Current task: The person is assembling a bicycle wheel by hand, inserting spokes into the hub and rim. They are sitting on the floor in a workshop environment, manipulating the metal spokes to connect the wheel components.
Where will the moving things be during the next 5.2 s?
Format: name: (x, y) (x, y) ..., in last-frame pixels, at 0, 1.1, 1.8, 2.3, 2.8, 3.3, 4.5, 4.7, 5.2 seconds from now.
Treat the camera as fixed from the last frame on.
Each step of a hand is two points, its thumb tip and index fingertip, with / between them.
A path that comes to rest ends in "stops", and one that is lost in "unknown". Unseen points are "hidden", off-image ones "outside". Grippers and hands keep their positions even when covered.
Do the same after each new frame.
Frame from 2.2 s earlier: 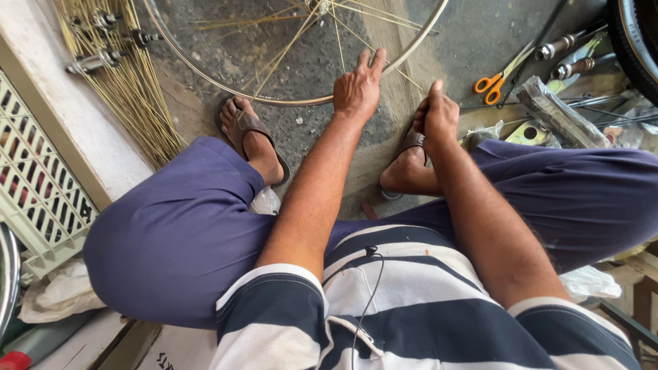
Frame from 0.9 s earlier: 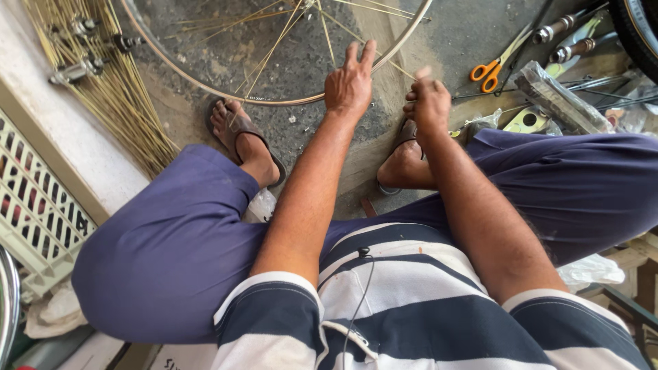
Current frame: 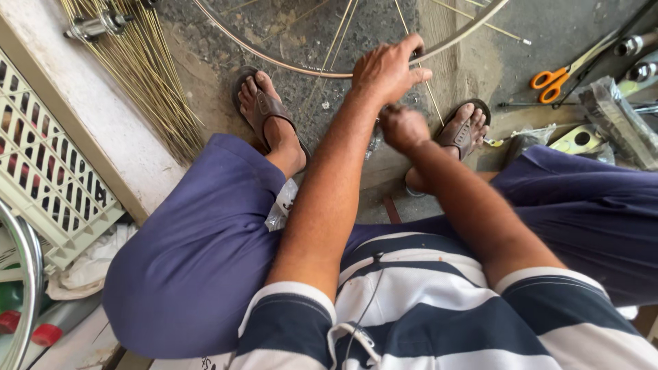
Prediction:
spoked bicycle wheel: (344, 15) outside outside outside outside outside outside outside outside
left hand: (428, 73)/(417, 51) (443, 72)/(430, 49) (448, 83)/(433, 48) (447, 80)/(431, 48) (445, 79)/(429, 49) (445, 86)/(427, 53) (434, 69)/(416, 41) (446, 84)/(424, 56) (395, 27)/(378, 22)
right hand: (386, 125)/(382, 116) (448, 113)/(449, 107) (474, 122)/(481, 117) (468, 120)/(476, 117) (470, 108)/(474, 105) (472, 115)/(474, 114) (476, 97)/(463, 103) (463, 82)/(450, 91) (503, 60)/(489, 66)

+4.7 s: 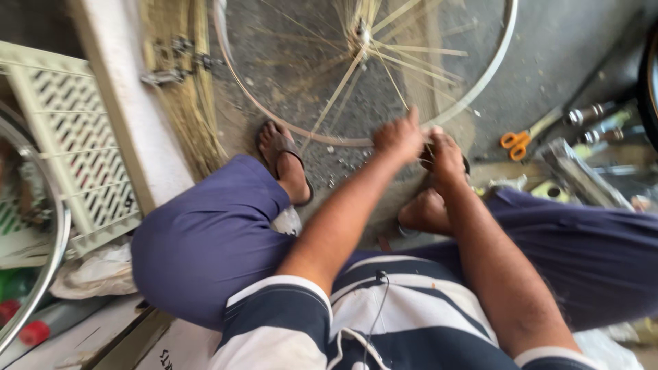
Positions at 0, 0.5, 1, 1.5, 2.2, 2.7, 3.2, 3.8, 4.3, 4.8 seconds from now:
spoked bicycle wheel: (362, 43) (352, 48) (353, 52) (351, 50) (362, 50) (362, 47) (361, 53) (356, 92) (351, 90) (357, 80)
left hand: (427, 129)/(410, 110) (389, 83)/(376, 80) (388, 96)/(390, 90) (408, 92)/(396, 77) (383, 56)/(379, 76) (336, 30)/(343, 26) (310, 40)/(313, 43) (398, 134)/(391, 133) (409, 134)/(407, 136) (420, 131)/(412, 131)
right hand: (440, 130)/(431, 138) (467, 114)/(459, 121) (465, 114)/(458, 123) (470, 110)/(462, 120) (476, 107)/(470, 114) (480, 110)/(475, 117) (479, 107)/(475, 114) (462, 98)/(462, 99) (456, 137)/(458, 136) (343, 176)/(323, 162)

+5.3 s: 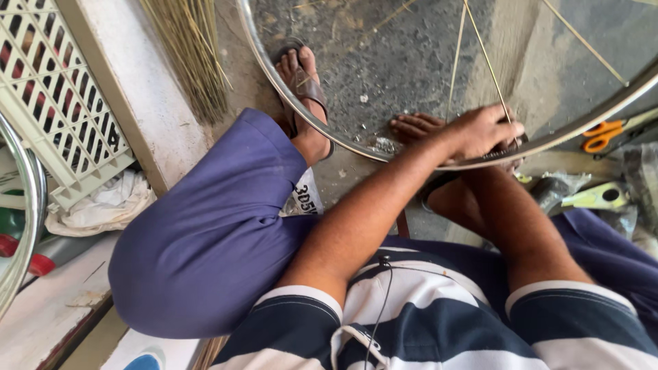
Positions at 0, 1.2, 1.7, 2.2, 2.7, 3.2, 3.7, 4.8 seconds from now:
spoked bicycle wheel: (447, 46) (436, 13) (443, 3) outside outside outside outside outside
left hand: (520, 129)/(514, 130) (520, 127)/(511, 124) (538, 119)/(526, 133) (533, 121)/(523, 133) (535, 98)/(527, 105) (544, 98)/(535, 108) stops
right hand: (415, 160)/(395, 133) (435, 125)/(427, 121) (422, 130)/(418, 125) (423, 134)/(420, 129) (443, 152)/(440, 148) (558, 144)/(578, 144) (565, 137)/(575, 138) (565, 133)/(578, 123)

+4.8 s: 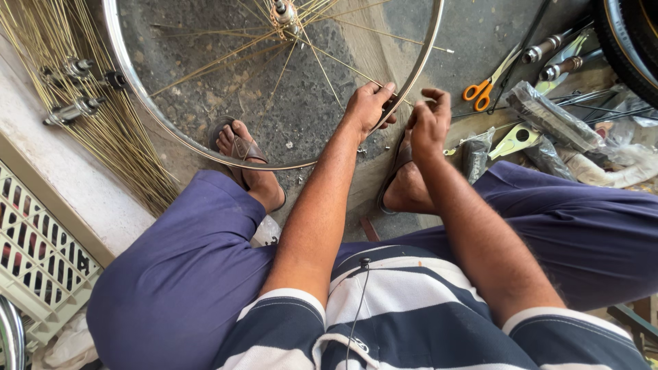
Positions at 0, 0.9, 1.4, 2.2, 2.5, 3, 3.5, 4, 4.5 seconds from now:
spoked bicycle wheel: (278, 46) (276, 59) (298, 75) (288, 83) (282, 72) (278, 33) (282, 43) (284, 46) (284, 53)
left hand: (392, 82)/(394, 94) (384, 81)/(373, 92) (369, 122)/(367, 124) (376, 101)/(377, 110) (378, 99)/(374, 112) (387, 102)/(383, 111) (396, 93)/(391, 102) stops
right hand: (420, 100)/(424, 89) (392, 102)/(394, 96) (412, 99)/(413, 96) (418, 89)/(415, 89) (371, 152)/(374, 149) (387, 140)/(391, 133) (415, 121)/(415, 115) (412, 115)/(410, 119) (412, 104)/(411, 118)

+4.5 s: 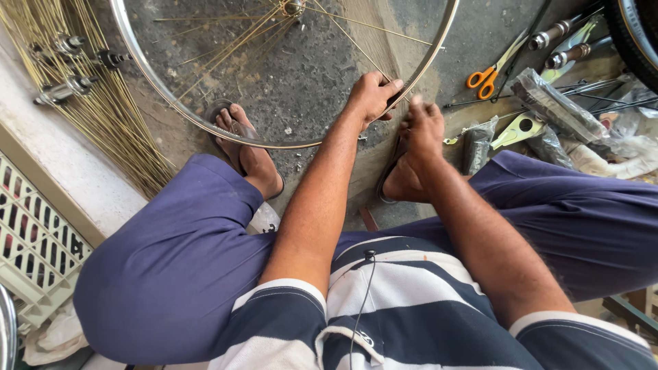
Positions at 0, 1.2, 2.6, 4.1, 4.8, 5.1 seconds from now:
spoked bicycle wheel: (286, 36) (286, 30) outside outside outside outside
left hand: (401, 80)/(395, 90) (399, 79)/(394, 89) (261, 23)/(258, 28) outside (196, 10)/(175, 14) (310, 95)/(305, 91)
right hand: (417, 93)/(415, 108) (411, 99)/(412, 108) (398, 104)/(406, 98) (397, 102)/(410, 99) (390, 81)/(396, 76) (394, 87)/(400, 81)

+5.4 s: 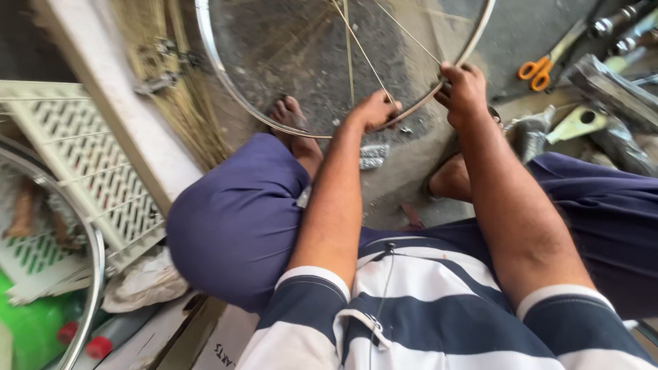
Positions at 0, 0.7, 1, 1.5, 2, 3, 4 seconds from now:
spoked bicycle wheel: (344, 36) (324, 40) (317, 41) (313, 18) (320, 10) outside (332, 2)
left hand: (401, 105)/(395, 109) (399, 94)/(397, 97) (397, 92)/(397, 98) (411, 68)/(411, 81) (420, 72)/(421, 86) (424, 76)/(425, 89) (426, 73)/(427, 87)
right hand: (447, 67)/(449, 67) (385, 120)/(385, 106) (402, 117)/(401, 111) (429, 102)/(431, 96) (433, 93)/(443, 85) (437, 90)/(441, 88) (447, 88)/(448, 86)

